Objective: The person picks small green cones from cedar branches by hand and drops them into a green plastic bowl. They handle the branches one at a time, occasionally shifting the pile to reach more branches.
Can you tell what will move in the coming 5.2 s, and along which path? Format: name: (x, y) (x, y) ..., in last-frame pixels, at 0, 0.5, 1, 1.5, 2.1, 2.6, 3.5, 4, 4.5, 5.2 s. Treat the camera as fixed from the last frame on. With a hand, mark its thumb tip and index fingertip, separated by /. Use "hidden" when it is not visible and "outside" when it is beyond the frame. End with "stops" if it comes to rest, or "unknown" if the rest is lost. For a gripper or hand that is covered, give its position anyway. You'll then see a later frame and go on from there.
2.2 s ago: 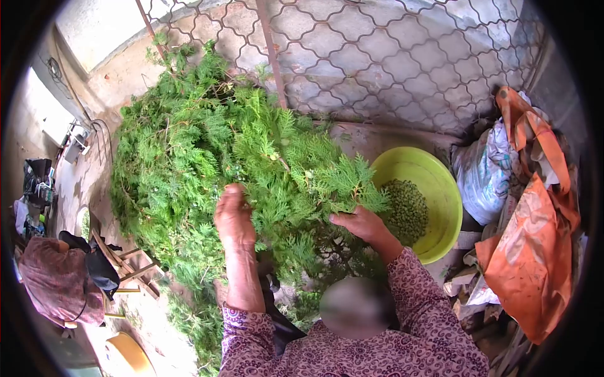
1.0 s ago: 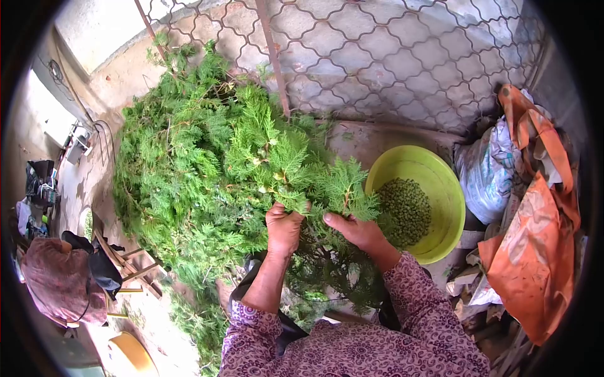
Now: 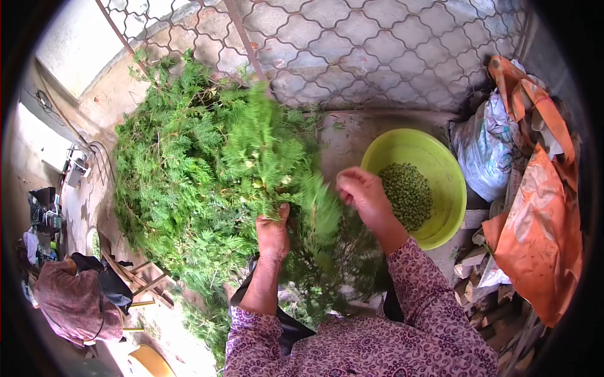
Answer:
large leafy cedar branch: (288, 198) (311, 203) (313, 202) (315, 204) (332, 207) (321, 202) stops
left hand: (285, 205)/(280, 201) (313, 215)/(314, 211) (316, 216)/(313, 209) (312, 216)/(310, 211) (334, 226)/(335, 216) (325, 218)/(328, 216) (326, 222)/(328, 217) (323, 219)/(325, 211) (321, 223)/(323, 214) (327, 222)/(328, 212)
right hand: (342, 180)/(339, 177) (327, 197)/(331, 182) (334, 192)/(339, 182) (378, 151)/(375, 153) (332, 201)/(339, 191) (352, 181)/(350, 188) (335, 212)/(336, 204) (336, 208)/(336, 204) (331, 216)/(329, 207) (345, 199)/(347, 205)

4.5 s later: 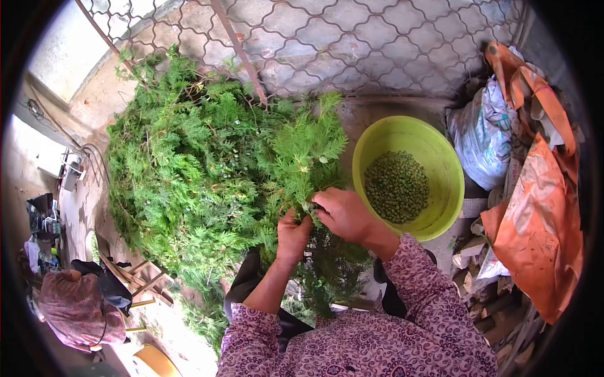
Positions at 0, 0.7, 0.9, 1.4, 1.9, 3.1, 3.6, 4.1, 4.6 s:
large leafy cedar branch: (308, 198) (309, 199) (307, 199) (313, 192) (316, 192) (311, 197) (311, 194) (301, 186) (285, 187)
left hand: (311, 218)/(312, 208) (317, 217)/(317, 207) (313, 216)/(312, 204) (316, 216)/(316, 202) (318, 221)/(317, 204) (317, 220)/(318, 196) (314, 212)/(308, 192) (307, 203)/(307, 194) (277, 208)/(281, 202)
right hand: (320, 211)/(318, 202) (332, 196)/(335, 201) (383, 157)/(385, 147) (325, 209)/(323, 202) (325, 214)/(328, 206) (339, 221)/(341, 221) (322, 215)/(331, 204) (316, 248)/(321, 252) (383, 164)/(382, 152)

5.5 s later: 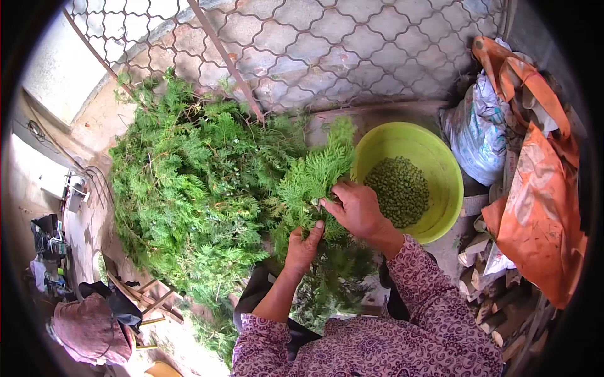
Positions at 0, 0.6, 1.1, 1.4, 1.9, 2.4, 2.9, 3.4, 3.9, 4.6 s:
large leafy cedar branch: (314, 207) (309, 210) (310, 209) (308, 209) (309, 208) (308, 208) (292, 210) (289, 211) (293, 210) (286, 215)
left hand: (318, 223)/(318, 224) (312, 222)/(310, 222) (319, 226)/(318, 224) (319, 223)/(319, 222) (325, 227)/(321, 222) (305, 224)/(302, 219) (285, 224)/(287, 217) (288, 224)/(299, 221) (291, 225)/(302, 226) (284, 228)/(295, 224)
right hand: (326, 203)/(336, 195) (326, 216)/(321, 208) (315, 214)/(318, 202) (322, 204)/(323, 206) (310, 207)/(320, 201) (371, 173)/(368, 166) (356, 175)/(356, 173) (316, 215)/(317, 202) (314, 222)/(313, 215) (307, 225)/(312, 216)

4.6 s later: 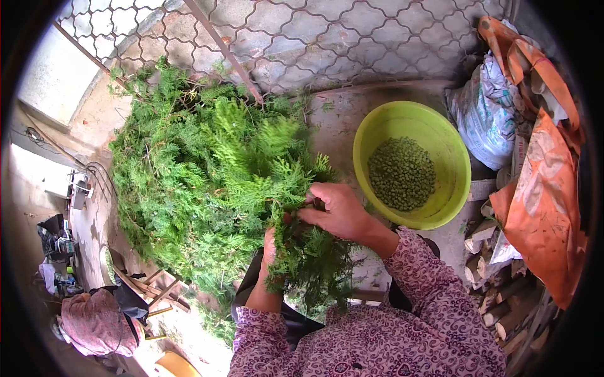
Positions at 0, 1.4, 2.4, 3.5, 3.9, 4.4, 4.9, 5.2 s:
large leafy cedar branch: (283, 203) (283, 206) (271, 206) (243, 197) (266, 210) (268, 219) (277, 258) (299, 267)
left hand: (282, 216)/(294, 211) (273, 220)/(285, 216) (276, 220)/(277, 207) (274, 216)/(269, 203) (284, 217)/(275, 201) (247, 218)/(261, 203) (244, 251)/(258, 234) (252, 264)/(271, 258)
right hand: (305, 214)/(310, 203) (329, 164)/(330, 160) (302, 221)/(300, 210) (271, 216)/(272, 194) (277, 227)/(274, 219) (388, 148)/(392, 128) (390, 182)/(393, 166) (389, 228)/(388, 219)

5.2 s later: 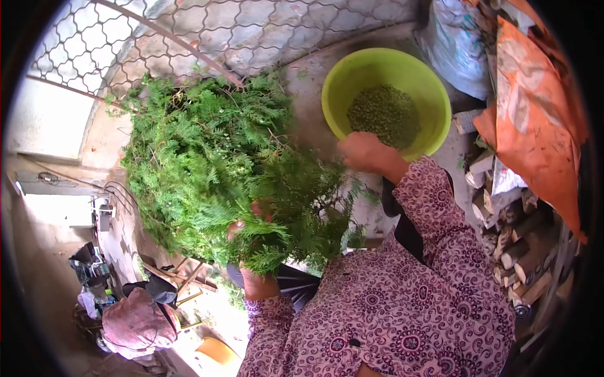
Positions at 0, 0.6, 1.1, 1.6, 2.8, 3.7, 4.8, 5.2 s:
large leafy cedar branch: (276, 209) (294, 225) (301, 230) (314, 207) (133, 313) hidden hidden hidden
small cedar sprig: hidden hidden hidden hidden (327, 238) (327, 238) (292, 218) (272, 194)
left hand: (233, 211)/(249, 204) (255, 238)/(270, 226) (282, 234)/(293, 223) (288, 239)/(279, 227) (127, 309)/(124, 308) (208, 293)/(211, 300) (273, 220)/(272, 211) (277, 207)/(267, 184)
right hand: (350, 159)/(349, 152) (342, 172)/(341, 165) (332, 234)/(322, 212) (335, 189)/(341, 185) (330, 181)/(331, 186) (336, 210)/(342, 208) (304, 221)/(309, 224) (273, 198)/(266, 199)

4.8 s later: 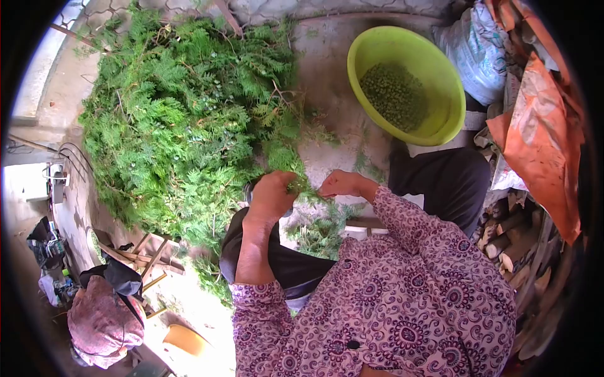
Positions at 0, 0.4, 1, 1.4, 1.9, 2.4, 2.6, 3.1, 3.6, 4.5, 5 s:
small cedar sprig: (304, 188) (302, 156) (313, 144) (313, 150) (305, 151) (289, 142) (288, 127) (281, 126) (288, 129) (303, 142) (307, 141)
left hand: (295, 190)/(293, 179) (311, 173)/(298, 142) (321, 163)/(313, 152) (323, 162)/(316, 159) (318, 155)/(314, 159) (304, 148)/(295, 143) (280, 137)/(279, 134) (267, 131)/(282, 133) (279, 134)/(288, 136) (313, 163)/(295, 151) (301, 157)/(302, 148)
right hand: (321, 194)/(323, 197) (333, 160)/(313, 160) (343, 160)/(341, 144) (330, 174)/(332, 153) (325, 172)/(327, 163) (302, 206)/(300, 199) (304, 192)/(303, 189) (308, 159)/(309, 154) (296, 179)/(300, 171) (328, 155)/(328, 159) (327, 156)/(322, 158)

